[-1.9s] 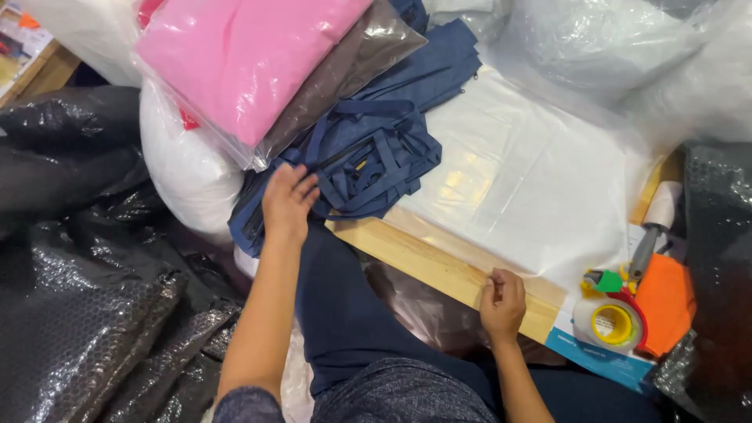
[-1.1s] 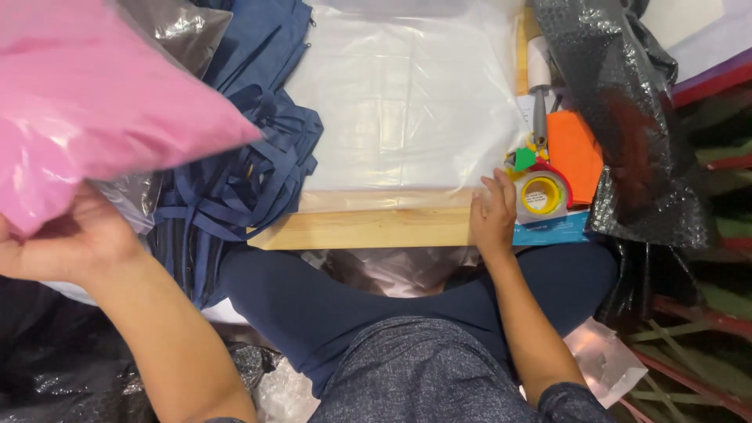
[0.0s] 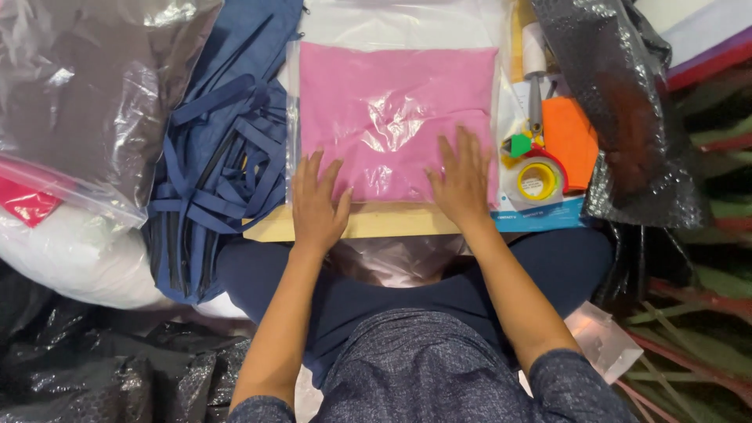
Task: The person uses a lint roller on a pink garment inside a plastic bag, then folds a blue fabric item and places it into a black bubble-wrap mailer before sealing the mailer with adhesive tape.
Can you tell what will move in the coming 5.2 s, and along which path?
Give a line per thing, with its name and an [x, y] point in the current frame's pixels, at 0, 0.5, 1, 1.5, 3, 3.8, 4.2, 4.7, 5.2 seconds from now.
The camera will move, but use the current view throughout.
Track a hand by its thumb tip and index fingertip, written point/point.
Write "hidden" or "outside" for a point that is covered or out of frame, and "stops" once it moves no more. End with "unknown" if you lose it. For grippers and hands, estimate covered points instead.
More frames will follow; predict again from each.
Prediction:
pink garment in clear zip bag: [394, 123] [391, 122] [390, 131] [370, 132] [368, 148] [382, 148] stops
lint roller with gray handle: [535, 75] [535, 75] [526, 65] [548, 119] [455, 156] [354, 174] [321, 173] [395, 140] [435, 164]
left hand: [350, 188]/[342, 161] [321, 181]/[306, 167] [329, 178]/[303, 169] [300, 190]/[290, 187] [306, 205]/[311, 202] [305, 200]/[313, 207] [295, 200]/[311, 209] [293, 200]/[308, 209] [296, 202]/[306, 204]
right hand: [428, 167]/[441, 136] [541, 115]/[552, 108] [531, 99]/[546, 92] [544, 165]/[571, 133] [460, 180]/[471, 173] [378, 188]/[377, 185] [347, 182]/[347, 178] [415, 166]/[417, 157] [449, 189]/[449, 177]

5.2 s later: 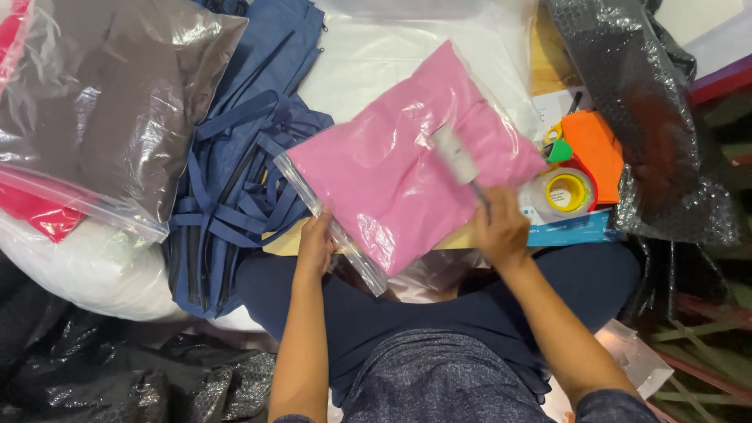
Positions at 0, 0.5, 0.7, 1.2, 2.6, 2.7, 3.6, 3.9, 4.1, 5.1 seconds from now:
pink garment in clear zip bag: [411, 162] [410, 160] [409, 157] [412, 162] [405, 156] [408, 156] [405, 150] [412, 157] [413, 154] [420, 116]
lint roller with gray handle: [469, 177] [504, 177] [382, 257] [343, 208] [413, 185] [378, 199] [508, 179] [457, 229] [472, 212] [477, 172]
left hand: [326, 209]/[334, 212] [324, 208]/[335, 209] [316, 206]/[328, 203] [322, 210]/[333, 207] [330, 222]/[331, 207] [331, 223]/[332, 209] [332, 232]/[336, 215] [354, 236]/[367, 209] [358, 235]/[377, 207] [338, 114]/[348, 98]
right hand: [481, 202]/[482, 191] [504, 200]/[511, 192] [406, 262]/[403, 258] [367, 216]/[363, 210] [429, 204]/[429, 197] [399, 211]/[399, 206] [512, 199]/[518, 186] [468, 242]/[469, 234] [484, 232]/[484, 220] [480, 203]/[491, 183]

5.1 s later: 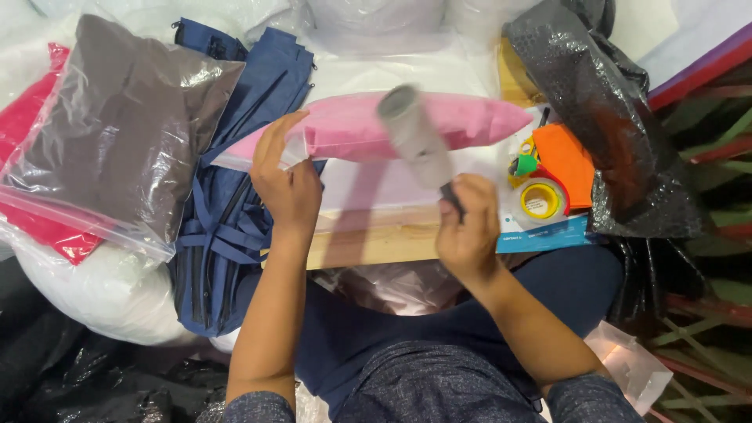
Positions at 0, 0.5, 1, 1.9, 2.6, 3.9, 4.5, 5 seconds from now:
pink garment in clear zip bag: [376, 127] [343, 108] [366, 188] [380, 189] [358, 172] [360, 160] [349, 163] [348, 162]
lint roller with gray handle: [435, 174] [539, 83] [458, 121] [395, 146] [380, 185] [320, 185] [461, 168] [428, 184]
left hand: [301, 130]/[311, 116] [248, 136]/[259, 128] [289, 193]/[288, 186] [303, 214]/[302, 207] [303, 201]/[292, 190] [311, 242]/[314, 229] [323, 233]/[309, 220] [308, 234]/[297, 223]
right hand: [440, 202]/[449, 183] [535, 116]/[539, 105] [462, 149]/[467, 142] [405, 168]/[407, 158] [396, 207]/[398, 198] [348, 190]/[335, 182] [468, 189]/[472, 177] [440, 206]/[441, 192]

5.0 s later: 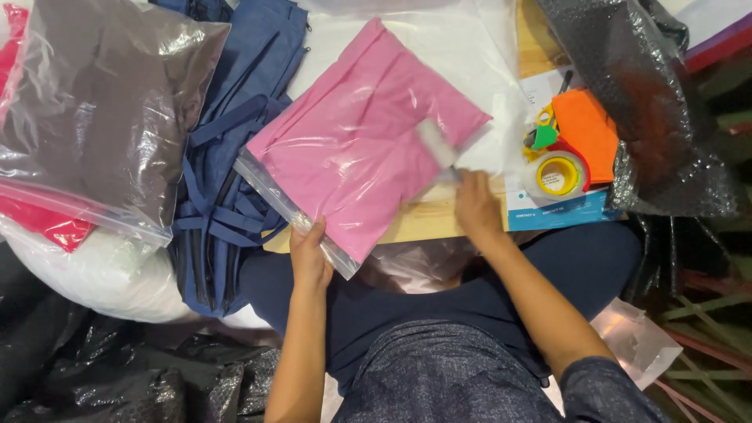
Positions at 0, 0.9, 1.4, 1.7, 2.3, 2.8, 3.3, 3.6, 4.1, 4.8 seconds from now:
pink garment in clear zip bag: [362, 141] [348, 152] [364, 144] [322, 128] [336, 99] [339, 110] [351, 141] [353, 144] [355, 152] [354, 142]
lint roller with gray handle: [448, 163] [434, 70] [456, 166] [467, 118] [480, 169] [409, 188] [423, 147] [327, 148] [437, 152] [483, 153]
left hand: [321, 219]/[308, 207] [326, 233]/[301, 217] [328, 212]/[300, 195] [319, 206]/[297, 182] [337, 227]/[335, 192] [351, 198]/[320, 195] [327, 220]/[292, 211] [329, 228]/[297, 219] [312, 222]/[281, 216] [309, 214]/[299, 205]
right hand: [461, 187]/[461, 172] [443, 90]/[448, 87] [470, 185]/[471, 171] [471, 145]/[466, 132] [483, 185]/[486, 172] [425, 203]/[422, 191] [431, 168]/[431, 156] [358, 150]/[351, 141] [450, 166]/[452, 153] [481, 175]/[485, 167]

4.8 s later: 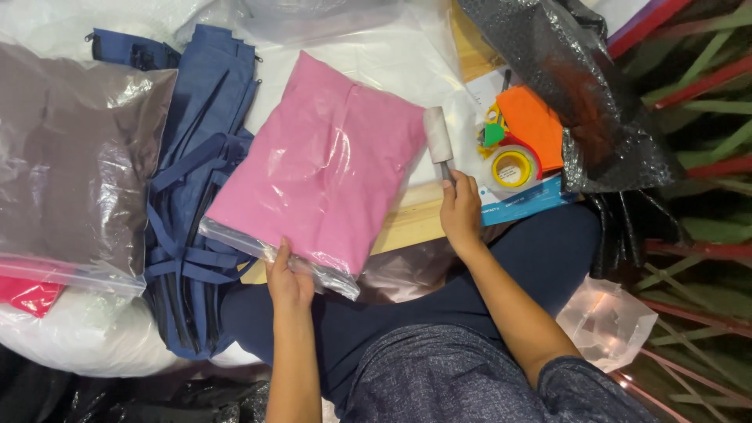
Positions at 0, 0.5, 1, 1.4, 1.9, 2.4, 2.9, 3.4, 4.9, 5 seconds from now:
pink garment in clear zip bag: [320, 167] [325, 165] [329, 161] [333, 154] [336, 154] [328, 154] [333, 148] [331, 146] [350, 157] [350, 157]
lint roller with gray handle: [443, 161] [472, 112] [486, 73] [476, 79] stops
left hand: [284, 244]/[274, 236] [298, 242]/[292, 234] [312, 246]/[309, 239] [323, 247]/[315, 237] [325, 250]/[319, 252] [336, 231]/[331, 238] [346, 234]/[336, 233] [333, 236]/[316, 233] [139, 209]/[97, 191] [144, 211]/[76, 200]
right hand: [445, 183]/[448, 174] [474, 146]/[481, 125] [478, 97]/[488, 81] [442, 239]/[438, 226] [454, 418]/outside [370, 247]/[365, 234] [369, 234]/[365, 232] [399, 196]/[420, 176] [411, 227]/[416, 195] [410, 228]/[415, 196]

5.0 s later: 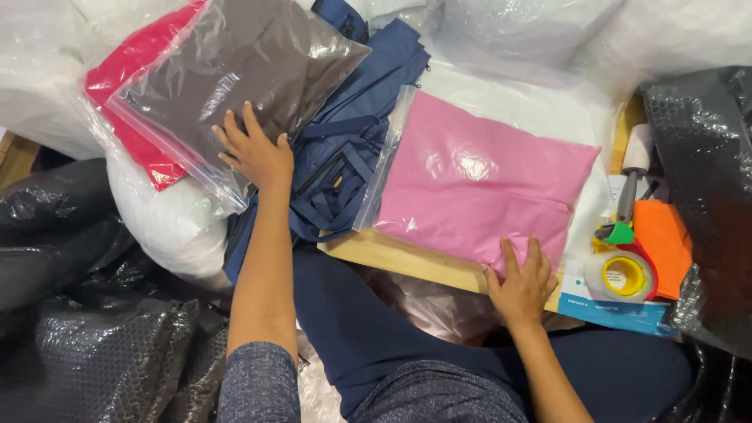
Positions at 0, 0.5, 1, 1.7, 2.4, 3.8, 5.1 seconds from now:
blue fabric bag: hidden hidden hidden hidden [290, 227] [524, 272] [620, 254]
left hand: [283, 142]/[249, 109] [280, 130]/[254, 119] [319, 165]/[311, 149] [262, 202]/[256, 183] [262, 204]/[266, 179] [295, 213]/[277, 172] [431, 229]/[448, 200]
right hand: [483, 269]/[504, 243] [485, 266]/[497, 240] [500, 261]/[509, 237] [347, 241]/[345, 232] [325, 228]/[325, 221] [613, 246]/[618, 231] [671, 285]/[680, 275]

